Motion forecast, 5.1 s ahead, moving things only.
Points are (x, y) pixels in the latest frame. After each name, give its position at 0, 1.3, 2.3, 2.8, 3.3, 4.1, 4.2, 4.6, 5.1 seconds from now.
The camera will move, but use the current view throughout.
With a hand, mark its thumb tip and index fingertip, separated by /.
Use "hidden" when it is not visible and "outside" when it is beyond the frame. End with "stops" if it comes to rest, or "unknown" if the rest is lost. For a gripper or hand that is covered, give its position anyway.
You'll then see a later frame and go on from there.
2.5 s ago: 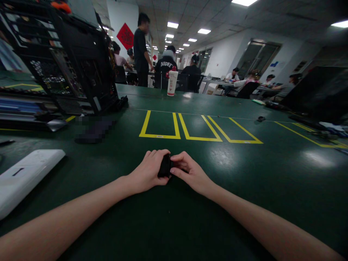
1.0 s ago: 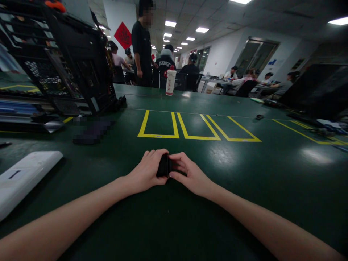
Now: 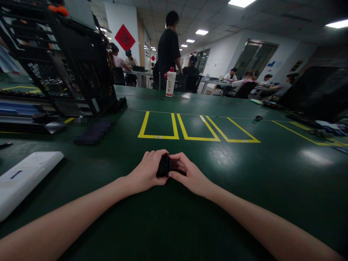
right hand: (170, 175)/(168, 160) (171, 172)/(169, 161) (170, 176)/(169, 162) (170, 176)/(169, 162) (170, 177)/(168, 161) (171, 173)/(168, 159) (172, 175)/(168, 158) (174, 169)/(175, 156) (169, 168)/(168, 160)

